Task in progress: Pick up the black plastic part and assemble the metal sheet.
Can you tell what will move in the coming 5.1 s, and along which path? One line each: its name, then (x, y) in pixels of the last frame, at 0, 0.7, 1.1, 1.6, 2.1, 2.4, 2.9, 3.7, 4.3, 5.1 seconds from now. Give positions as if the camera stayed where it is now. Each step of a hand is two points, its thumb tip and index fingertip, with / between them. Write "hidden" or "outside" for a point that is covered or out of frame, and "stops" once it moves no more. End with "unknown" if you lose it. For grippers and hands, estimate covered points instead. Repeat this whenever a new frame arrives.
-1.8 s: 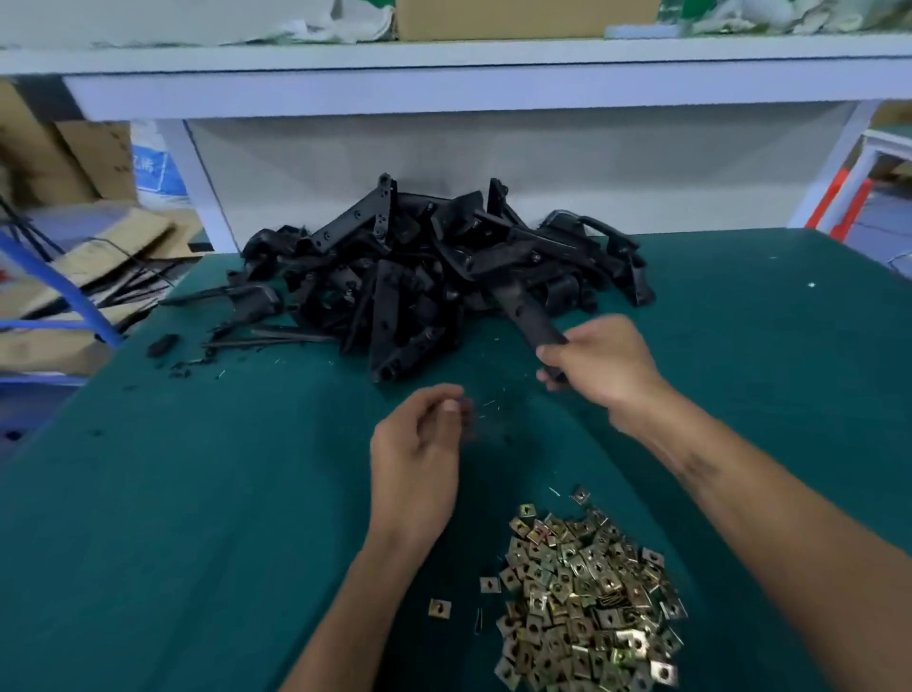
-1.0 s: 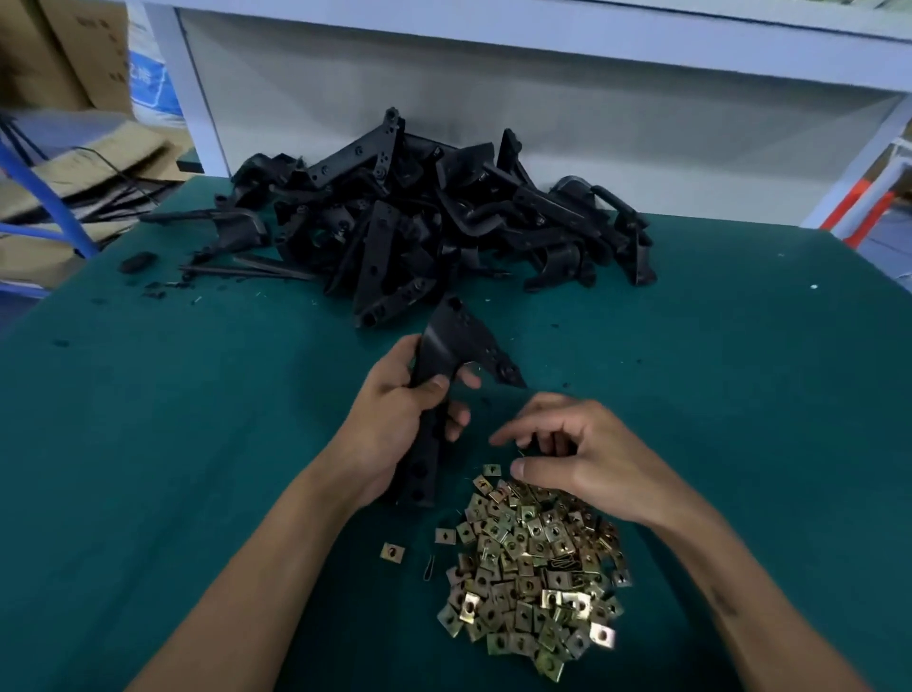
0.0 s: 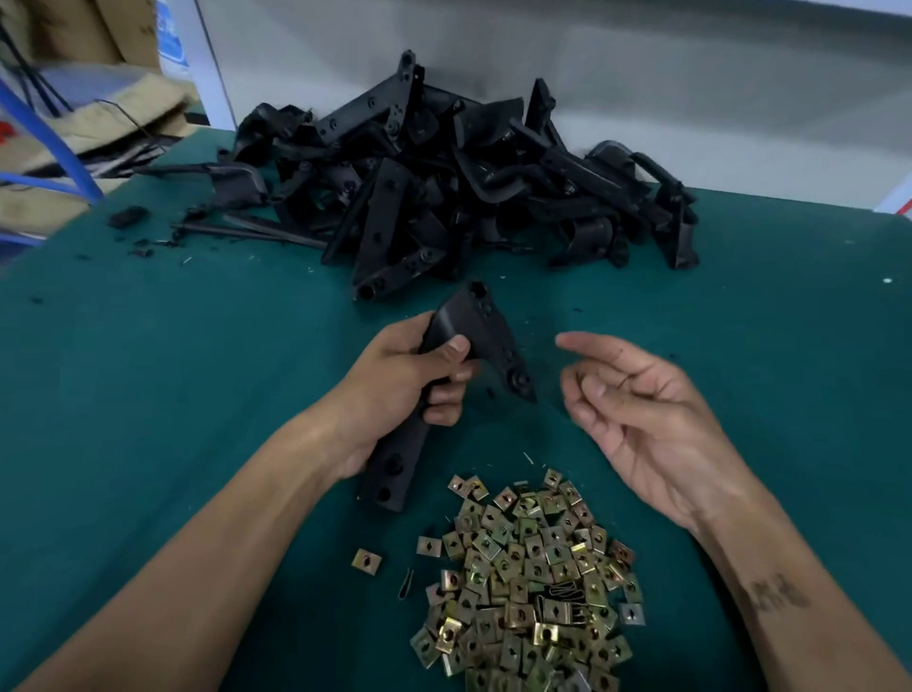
black angled plastic bracket: (439, 368) (452, 386) (456, 390) (451, 388) (454, 386) (459, 378) (500, 331) (493, 328) (499, 326) (502, 327)
brass-colored metal clip: (584, 380) (569, 363) (561, 375) (566, 359) (560, 367) (558, 388) (572, 377) (567, 354) (565, 355) (561, 357)
left hand: (468, 344)/(457, 355) (495, 351)/(481, 388) (493, 359)/(485, 396) (491, 351)/(491, 374) (493, 347)/(493, 374) (496, 342)/(498, 374) (525, 330)/(494, 315) (540, 351)/(492, 315) (545, 354)/(479, 322) (547, 361)/(480, 329)
right hand: (580, 392)/(556, 352) (580, 367)/(572, 356) (565, 381)/(561, 361) (573, 372)/(559, 355) (567, 379)/(552, 361) (567, 389)/(555, 372) (576, 378)/(571, 357) (574, 368)/(573, 345) (571, 369)/(578, 348) (554, 363)/(576, 366)

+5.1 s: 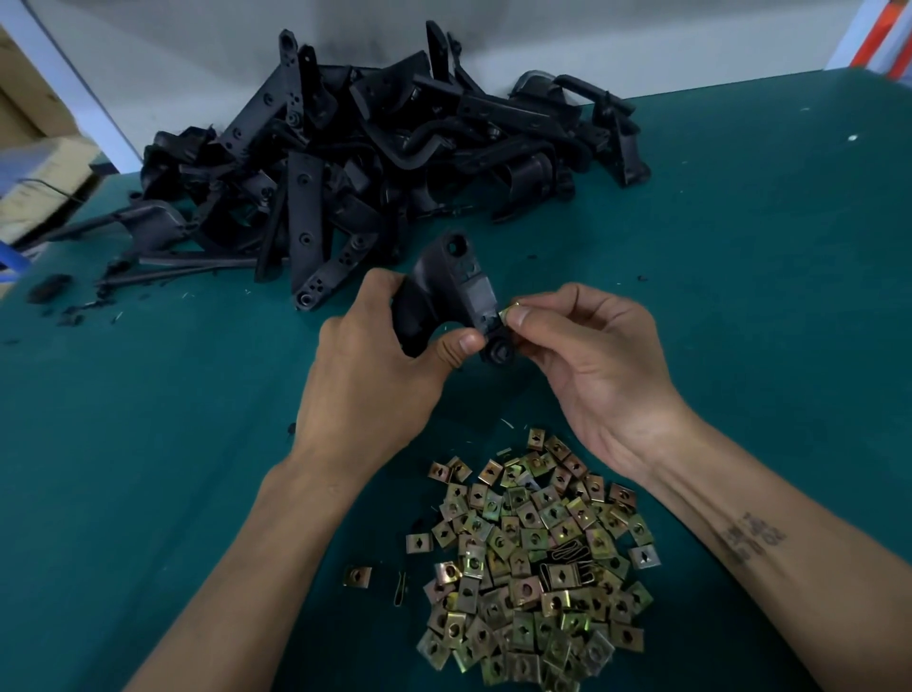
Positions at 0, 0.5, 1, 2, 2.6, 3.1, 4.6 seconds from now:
black angled plastic bracket: (439, 297) (432, 293) (434, 296) (408, 369) (411, 373) (418, 389) (443, 392)
brass-colored metal clip: (507, 311) (497, 312) (488, 321) (467, 329) (475, 340) (492, 366) (512, 394)
brass-colored metal clip: hidden hidden hidden (535, 442) (507, 423) (539, 325) (506, 325)
left hand: (492, 319)/(421, 305) (483, 314)/(417, 301) (478, 317)/(417, 308) (403, 296)/(441, 338) (420, 304)/(447, 339) (443, 342)/(464, 351) (477, 342)/(490, 352)
right hand: (504, 319)/(523, 316) (552, 294)/(514, 314) (541, 302)/(499, 322) (533, 442)/(542, 438) (512, 438)/(513, 429) (539, 326)/(522, 307) (519, 328)/(507, 311)

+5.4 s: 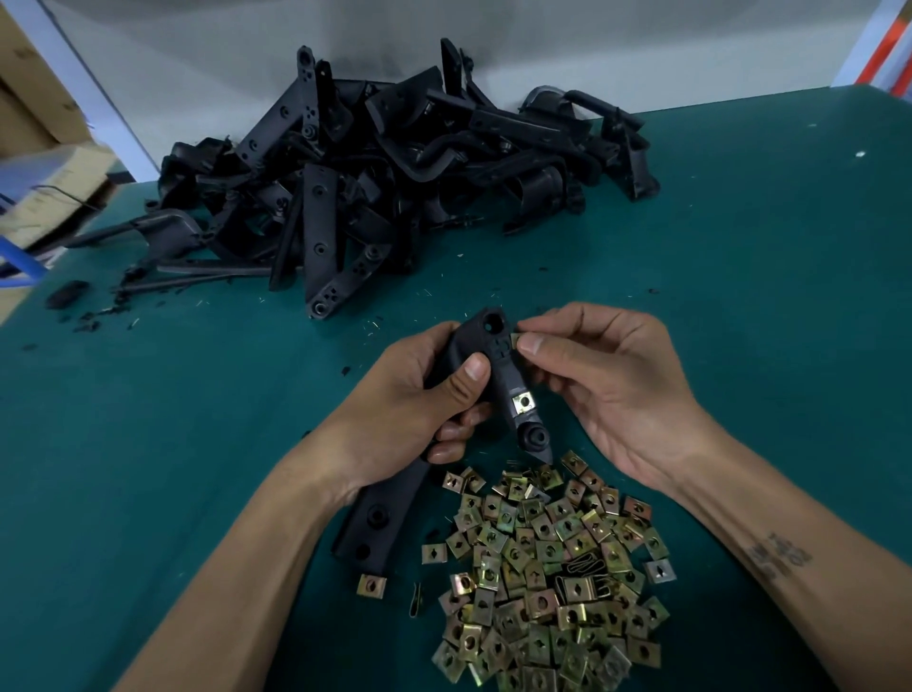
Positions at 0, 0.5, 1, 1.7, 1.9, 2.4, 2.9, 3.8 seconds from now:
brass-colored metal clip: (516, 341) (521, 347) (512, 337) (519, 341) (521, 340) (515, 345) (509, 346) (496, 342)
right hand: (526, 349)/(521, 333) (530, 354)/(528, 339) (537, 342)/(517, 328) (527, 342)/(520, 342) (532, 336)/(526, 339) (522, 337)/(529, 356) (522, 336)/(518, 349) (529, 339)/(500, 349)

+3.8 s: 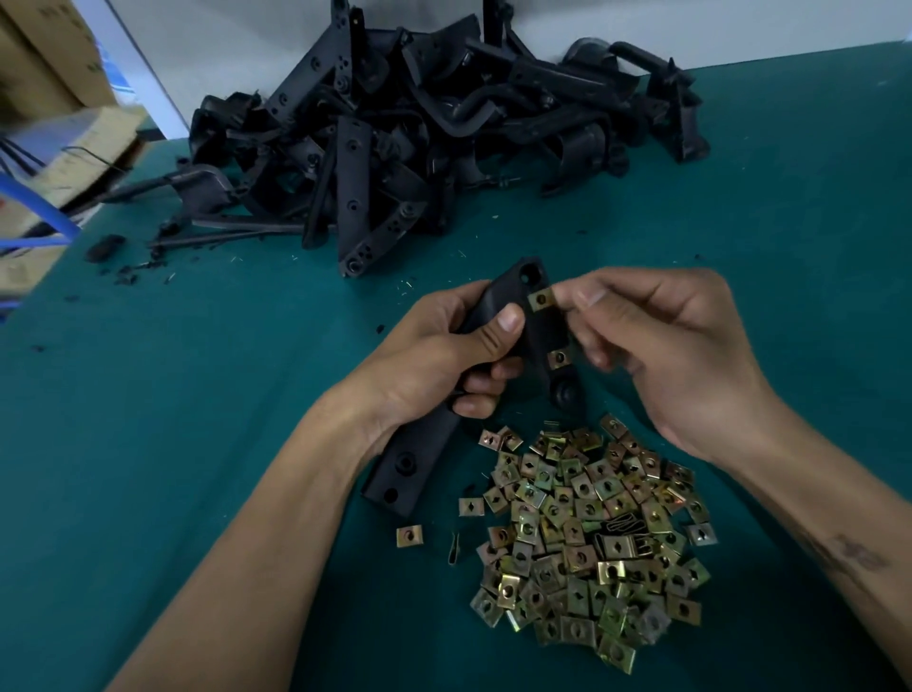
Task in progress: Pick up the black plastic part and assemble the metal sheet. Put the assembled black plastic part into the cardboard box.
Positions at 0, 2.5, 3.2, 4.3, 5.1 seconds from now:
black angled plastic bracket: hidden hidden (598, 105) (361, 266) (413, 309)
left hand: (524, 317)/(528, 331) (699, 288)/(791, 248) (429, 305)/(447, 317) (365, 232)/(394, 204) (425, 249)/(471, 277)
right hand: (579, 294)/(546, 305) (820, 389)/(793, 362) (580, 105)/(562, 125) (552, 332)/(536, 342) (349, 593)/(383, 561)

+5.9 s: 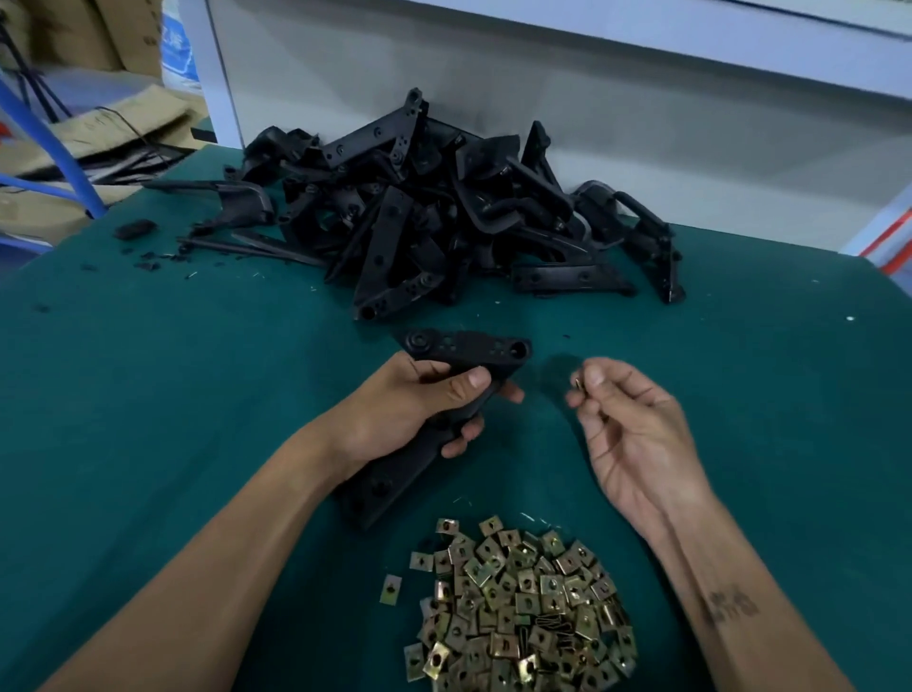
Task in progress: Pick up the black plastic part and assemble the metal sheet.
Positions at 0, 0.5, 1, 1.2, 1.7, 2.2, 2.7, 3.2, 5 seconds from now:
black angled plastic bracket: (439, 407) (431, 366) (440, 359) (438, 359) (437, 374) (492, 399) (492, 395) (488, 396) (462, 370)
brass-colored metal clip: (577, 382) (576, 381) (580, 378) (584, 377) (567, 382) (545, 390) (546, 391) (540, 396) hidden
left hand: (483, 371)/(508, 379) (481, 360)/(423, 401) (464, 361)/(412, 372) (473, 371)/(417, 373) (441, 381)/(426, 379) (513, 398)/(461, 410) (522, 404)/(471, 396) (518, 400)/(470, 394) (472, 354)/(441, 378)
right hand: (591, 370)/(585, 358) (585, 386)/(587, 364) (582, 393)/(581, 366) (586, 392)/(586, 367) (566, 392)/(569, 372) (553, 403)/(563, 383) (549, 405)/(558, 390) (540, 398)/(553, 391) unknown

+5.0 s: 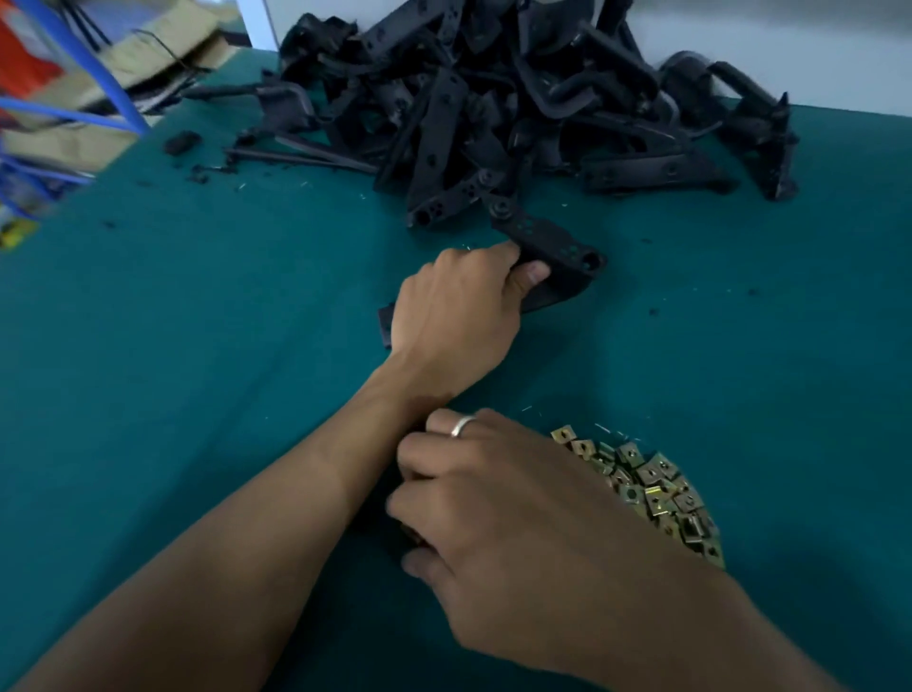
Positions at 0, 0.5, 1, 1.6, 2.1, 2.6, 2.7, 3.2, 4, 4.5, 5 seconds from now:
black angled plastic bracket: (530, 274) (538, 263) (535, 260) (559, 289) (555, 290) (558, 293) (558, 293) (564, 295) (549, 291) (559, 288) (577, 293)
brass-colored metal clip: hidden hidden hidden (653, 269) (632, 272) (628, 277) (621, 284) (622, 297) (597, 299) (606, 293) (623, 309)
brass-colored metal clip: hidden hidden hidden hidden hidden hidden hidden hidden hidden (637, 454) (698, 370)
left hand: (542, 255)/(506, 285) (545, 256)/(509, 285) (551, 279)/(516, 294) (574, 293)/(535, 301) (568, 292)/(533, 299) (570, 295)/(530, 304) (570, 296)/(531, 304) (590, 302)/(542, 303) (561, 291)/(520, 308) (584, 294)/(537, 305) (591, 285)/(546, 317)

